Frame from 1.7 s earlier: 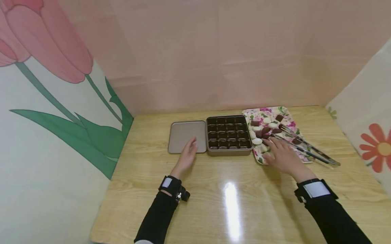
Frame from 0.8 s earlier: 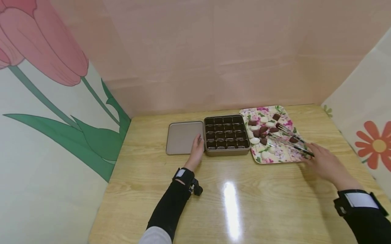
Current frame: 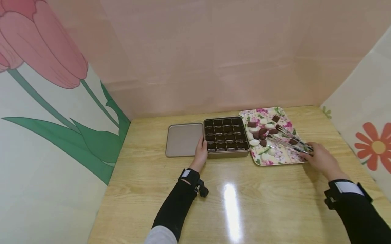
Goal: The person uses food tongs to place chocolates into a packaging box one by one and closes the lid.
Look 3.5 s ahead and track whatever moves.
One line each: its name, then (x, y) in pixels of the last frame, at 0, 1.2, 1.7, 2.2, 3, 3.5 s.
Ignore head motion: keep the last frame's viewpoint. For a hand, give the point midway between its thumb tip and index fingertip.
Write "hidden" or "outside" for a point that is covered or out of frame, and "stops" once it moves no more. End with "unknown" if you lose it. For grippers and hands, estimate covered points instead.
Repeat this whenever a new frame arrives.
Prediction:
metal food tongs: (297, 142) (319, 149) (318, 151) (317, 149) (268, 128) (241, 123)
small dark chocolate: (293, 142) (293, 142) (293, 142) (294, 140) (246, 121) (221, 119)
right hand: (313, 149) (344, 157) (344, 159) (342, 157) (286, 132) (258, 125)

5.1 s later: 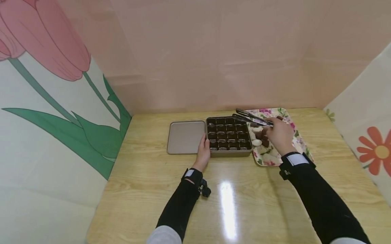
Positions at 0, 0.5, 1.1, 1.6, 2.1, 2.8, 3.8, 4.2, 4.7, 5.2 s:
metal food tongs: (258, 120) (288, 120) (306, 121) (305, 125) (301, 128) (302, 129) (302, 131) (300, 128) (285, 121) (261, 120)
dark square chocolate: (279, 118) (279, 118) (279, 118) (279, 118) (279, 118) (279, 118) (280, 121) (277, 118) (261, 113) (237, 115)
right hand: (276, 123) (307, 123) (324, 127) (324, 131) (317, 133) (319, 134) (319, 135) (318, 133) (302, 125) (279, 123)

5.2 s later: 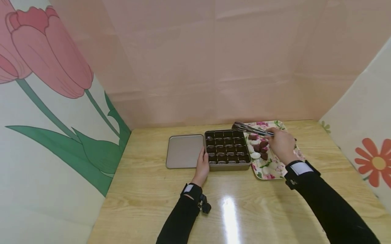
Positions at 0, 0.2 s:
metal food tongs: (259, 131) (250, 133)
dark square chocolate: (235, 127) (228, 129)
right hand: (277, 134) (269, 135)

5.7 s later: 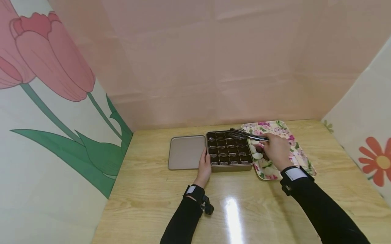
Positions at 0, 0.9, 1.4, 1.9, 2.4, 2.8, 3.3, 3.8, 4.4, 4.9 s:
metal food tongs: (254, 137) (269, 139) (278, 141) (273, 140) (273, 139) (273, 139) (276, 140) (276, 138) (261, 137) (261, 138)
rectangular brown chocolate: (254, 137) (254, 137) (254, 137) (254, 137) (254, 137) (253, 136) (257, 135) (253, 131) (240, 131) (238, 135)
right hand: (272, 138) (286, 143) (296, 145) (290, 142) (290, 143) (290, 143) (293, 143) (293, 141) (277, 139) (278, 141)

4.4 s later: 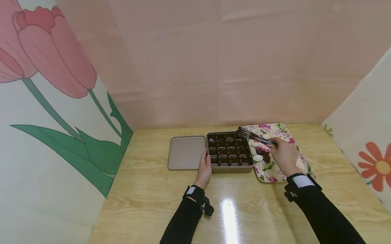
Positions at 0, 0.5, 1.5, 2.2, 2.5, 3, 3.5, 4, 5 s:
metal food tongs: (261, 139) (262, 140) (300, 160) (302, 166) (302, 166) (303, 165) (286, 152) (259, 145) (235, 146)
white square chocolate: hidden hidden hidden (279, 153) (279, 153) (279, 152) (263, 140) (238, 134) (214, 141)
right hand: (278, 142) (279, 144) (319, 168) (322, 176) (323, 175) (323, 174) (304, 159) (276, 149) (250, 149)

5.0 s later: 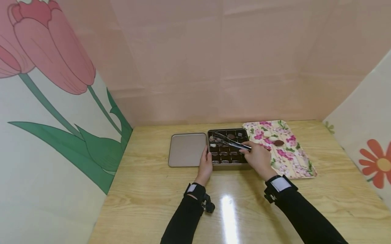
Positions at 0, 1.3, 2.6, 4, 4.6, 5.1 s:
metal food tongs: (236, 144) (274, 153) (302, 177) (293, 163) (270, 149) (248, 143)
small white chocolate: (276, 165) (276, 165) (276, 165) (268, 150) (247, 139) (228, 136)
right hand: (251, 147) (292, 157) (323, 184) (314, 171) (287, 153) (266, 148)

